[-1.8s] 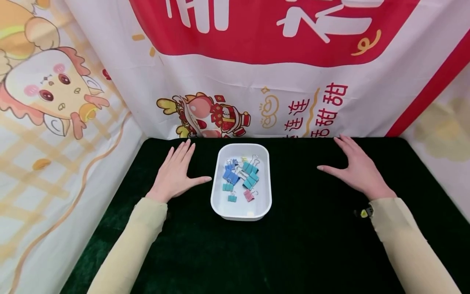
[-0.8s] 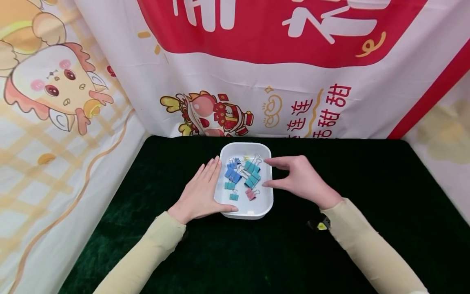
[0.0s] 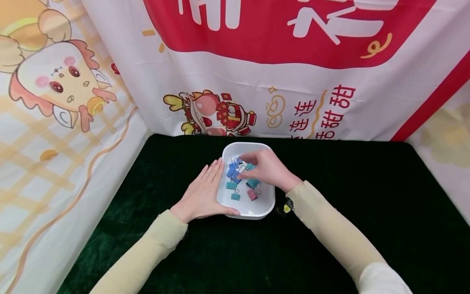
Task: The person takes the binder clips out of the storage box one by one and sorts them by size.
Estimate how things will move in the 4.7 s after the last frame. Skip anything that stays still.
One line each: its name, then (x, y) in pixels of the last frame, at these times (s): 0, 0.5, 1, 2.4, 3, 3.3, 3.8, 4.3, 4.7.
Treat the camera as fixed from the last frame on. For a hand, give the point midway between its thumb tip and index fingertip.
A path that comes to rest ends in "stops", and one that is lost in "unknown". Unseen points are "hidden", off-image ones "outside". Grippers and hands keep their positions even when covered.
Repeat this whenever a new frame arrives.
small teal binder clip: (236, 196) (236, 196) (236, 196) (233, 196) (234, 186) (248, 170) (285, 153) (302, 157) (302, 164)
right hand: (234, 168) (234, 164) (231, 186) (230, 197) (230, 186) (246, 170) (283, 153) (300, 156) (299, 164)

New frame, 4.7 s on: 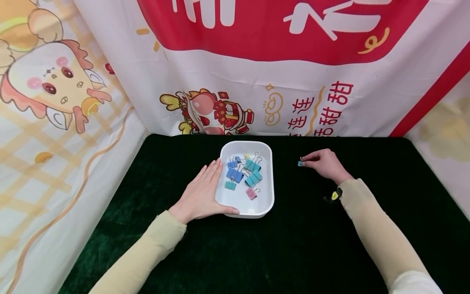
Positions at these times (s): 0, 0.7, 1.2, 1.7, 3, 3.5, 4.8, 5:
right hand: (298, 162) (297, 163) (298, 160) (299, 146) (238, 147) (232, 153) (233, 161) (233, 162)

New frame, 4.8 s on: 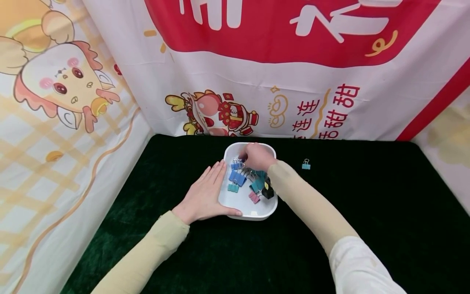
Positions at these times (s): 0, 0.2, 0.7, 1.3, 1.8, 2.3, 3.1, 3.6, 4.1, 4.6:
small blue binder clip: (241, 161) (242, 160) (242, 156) (250, 152) (264, 148) (285, 142) (318, 145) (328, 155) (328, 161) (329, 164)
right hand: (237, 162) (237, 163) (237, 159) (244, 154) (258, 148) (281, 142) (312, 146) (323, 156) (323, 163) (323, 164)

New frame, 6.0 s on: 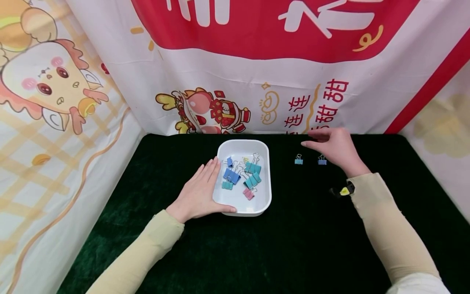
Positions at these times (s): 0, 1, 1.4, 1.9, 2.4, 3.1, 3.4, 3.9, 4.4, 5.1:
right hand: (300, 138) (267, 143) (260, 146) (250, 149) (245, 153) (244, 154) (242, 157) (240, 156) (238, 160) (238, 162)

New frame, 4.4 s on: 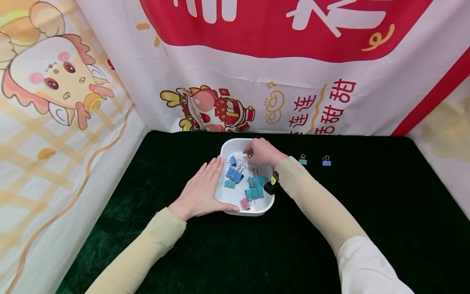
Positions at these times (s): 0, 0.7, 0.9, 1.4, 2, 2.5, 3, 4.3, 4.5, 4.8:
small yellow binder clip: (248, 158) (245, 160) (244, 160) (244, 151) (270, 144) (298, 143) (327, 149) (344, 163) stops
right hand: (242, 158) (241, 161) (240, 161) (239, 151) (266, 145) (295, 144) (322, 149) (341, 163) stops

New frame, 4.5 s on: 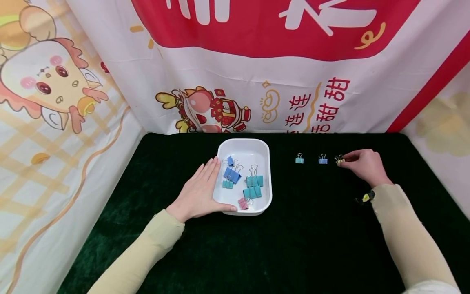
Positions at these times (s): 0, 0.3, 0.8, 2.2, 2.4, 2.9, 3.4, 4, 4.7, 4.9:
right hand: (336, 161) (338, 159) (340, 153) (296, 145) (284, 148) (252, 165) (229, 177) (223, 180) (223, 183) (223, 185)

